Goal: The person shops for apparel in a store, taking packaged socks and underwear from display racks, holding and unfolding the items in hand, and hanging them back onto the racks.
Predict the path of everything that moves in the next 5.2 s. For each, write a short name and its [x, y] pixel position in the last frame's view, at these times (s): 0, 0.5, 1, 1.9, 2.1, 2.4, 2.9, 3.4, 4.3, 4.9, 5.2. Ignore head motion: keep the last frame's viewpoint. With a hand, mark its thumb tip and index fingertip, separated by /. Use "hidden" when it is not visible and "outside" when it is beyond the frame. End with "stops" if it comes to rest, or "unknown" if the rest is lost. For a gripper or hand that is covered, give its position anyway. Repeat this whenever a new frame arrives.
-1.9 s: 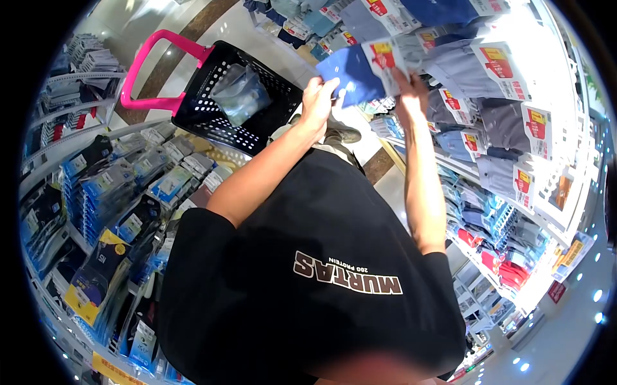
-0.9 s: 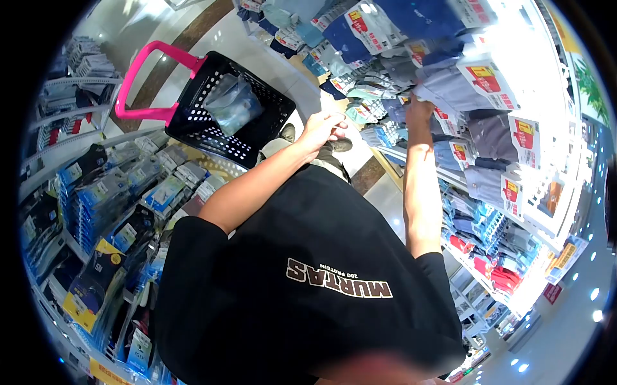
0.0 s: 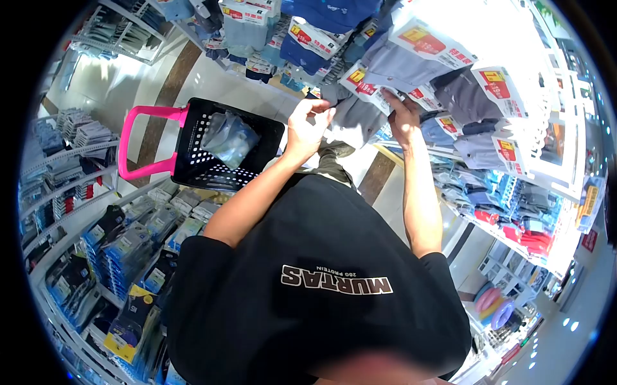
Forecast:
light grey underwear pack: [360, 106] [359, 132] [364, 134] [361, 138] [360, 138] [363, 138] [359, 144] [355, 150] [359, 152] [352, 149] [353, 148]
left hand: [334, 113]/[328, 108] [347, 132]/[341, 125] [346, 128]/[341, 124] [347, 122]/[339, 116] [343, 116]/[342, 117] [340, 120]/[338, 120] [345, 124]/[345, 130] [350, 134]/[351, 130] [358, 153]/[358, 133] [347, 139]/[349, 140] [353, 147]/[351, 149]
right hand: [388, 94]/[385, 90] [380, 133]/[375, 128] [393, 137]/[386, 134] [380, 143]/[371, 139] [381, 145]/[370, 140] [397, 138]/[384, 132] [395, 135]/[387, 131] [378, 142]/[385, 131] [376, 140]/[364, 144] [357, 149]/[359, 145] [350, 155]/[356, 141]

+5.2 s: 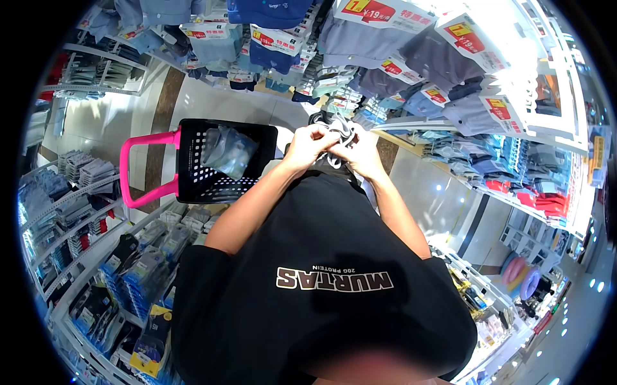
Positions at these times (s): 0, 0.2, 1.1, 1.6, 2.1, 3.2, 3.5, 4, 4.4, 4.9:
light grey underwear pack: [336, 137] [338, 139] [302, 128] [323, 107] [338, 68] [326, 52] [321, 51] stops
pale blue-green underwear pack: [210, 42] [210, 42] [210, 42] [210, 42] [210, 42] [210, 42] [210, 42] [210, 42] [183, 48] [175, 74]
left hand: [336, 136]/[334, 138] [321, 123]/[328, 127] [297, 117]/[302, 112] [314, 131]/[311, 127] [343, 162]/[343, 159] [325, 157]/[326, 158] [287, 135]/[291, 135] [215, 94]/[215, 92] [194, 37]/[184, 27] [179, 68]/[186, 61]
right hand: [333, 144]/[338, 129] [350, 134]/[347, 134] [346, 130]/[346, 125] [352, 84]/[347, 81] [345, 39]/[352, 25] [342, 55]/[349, 34] [343, 57]/[350, 42] [331, 60]/[347, 53] [313, 101]/[334, 85] [256, 82]/[265, 74]

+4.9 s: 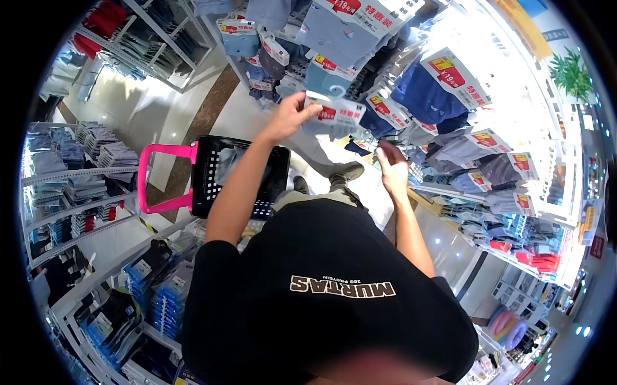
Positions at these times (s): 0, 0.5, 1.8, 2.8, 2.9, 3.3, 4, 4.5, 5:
pale blue-green underwear pack: [331, 118] [337, 151] [337, 160] [340, 165] [339, 164] [340, 160] [329, 144] [324, 105] [318, 81]
left hand: [321, 107]/[322, 101] [328, 159]/[332, 156] [336, 156]/[339, 145] [335, 159]/[337, 156] [334, 158]/[337, 154] [324, 153]/[329, 153] [320, 142]/[324, 137] [295, 147]/[293, 144] [296, 149]/[300, 149]
right hand: [380, 150]/[382, 143] [357, 130]/[354, 124] [350, 157]/[344, 156] [349, 157]/[347, 148] [346, 157]/[345, 147] [351, 158]/[350, 145] [354, 148]/[349, 148] [340, 96]/[345, 89] [331, 86]/[337, 71]

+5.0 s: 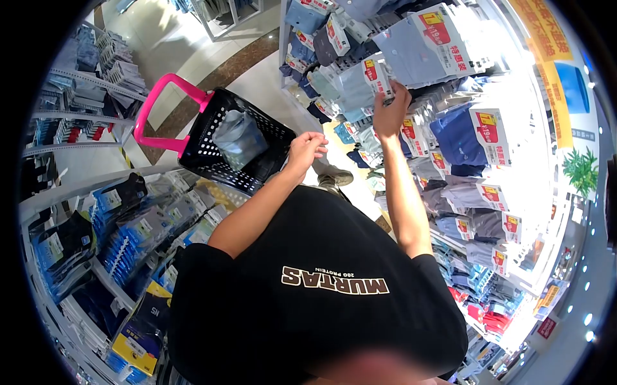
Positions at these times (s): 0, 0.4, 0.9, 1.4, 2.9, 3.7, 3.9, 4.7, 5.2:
dark grey underwear pack: [331, 42] [331, 42] [331, 40] [301, 86] [345, 152] [347, 159] [347, 161] [342, 153] [322, 130]
left hand: [321, 136]/[324, 137] [308, 135]/[310, 138] [293, 140]/[295, 142] [281, 128]/[278, 120] [343, 154]/[348, 152] [337, 149]/[342, 155] [340, 153]/[343, 156] [339, 149]/[341, 147] [304, 125]/[311, 122]
right hand: [379, 93]/[391, 83] [351, 90]/[362, 76] [326, 52]/[351, 41] [337, 80]/[333, 77] [348, 163]/[356, 151] [360, 162]/[362, 150] [358, 161]/[361, 151] [342, 172]/[351, 153] [346, 140]/[338, 140]

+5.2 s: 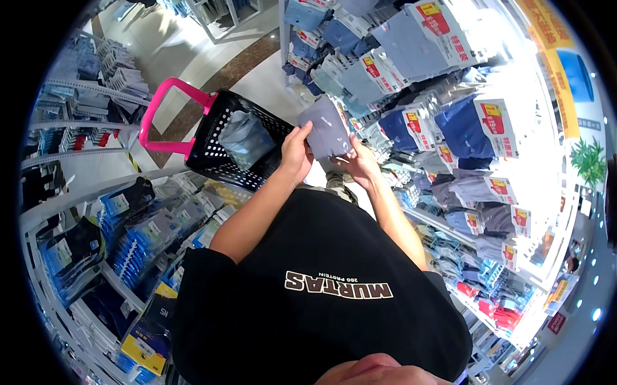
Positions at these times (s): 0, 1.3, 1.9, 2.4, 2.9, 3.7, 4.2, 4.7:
dark grey underwear pack: [327, 127] [332, 39] stops
light blue underwear pack: [306, 13] [306, 13] [306, 13] [306, 13] [308, 12] [282, 15] [300, 95] [297, 119]
left hand: [307, 123]/[314, 120] [319, 133]/[326, 139] [330, 116]/[335, 124] [290, 58]/[290, 60] [302, 3]/outside outside [292, 53]/[297, 57] [293, 82]/[296, 89]
right hand: [351, 136]/[343, 137] [326, 84]/[335, 71] [336, 127]/[335, 124] [324, 120]/[325, 118] [328, 137]/[330, 133] [307, 132]/[310, 130] [318, 71]/[317, 72] [318, 94]/[335, 95]

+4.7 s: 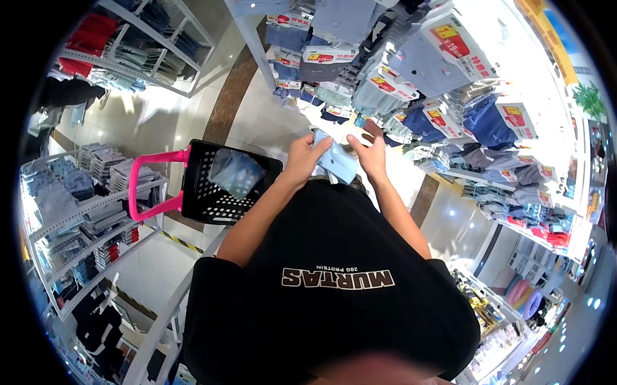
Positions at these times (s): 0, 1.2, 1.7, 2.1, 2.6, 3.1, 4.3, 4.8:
light blue underwear pack: [335, 157] [346, 140] [346, 142] [347, 138] [344, 136] [322, 131] [266, 51] [279, 39]
left hand: [329, 140]/[333, 142] [338, 146]/[342, 138] [333, 143]/[340, 137] [323, 140]/[332, 132] [319, 136]/[328, 131] [318, 132]/[322, 130] [263, 110]/[266, 107] outside
right hand: [352, 135]/[363, 125] [347, 145]/[347, 137] [344, 149]/[350, 133] [353, 140]/[356, 128] [351, 141]/[356, 126] [322, 159]/[321, 136] [284, 42]/[295, 38] [315, 121]/[319, 113]

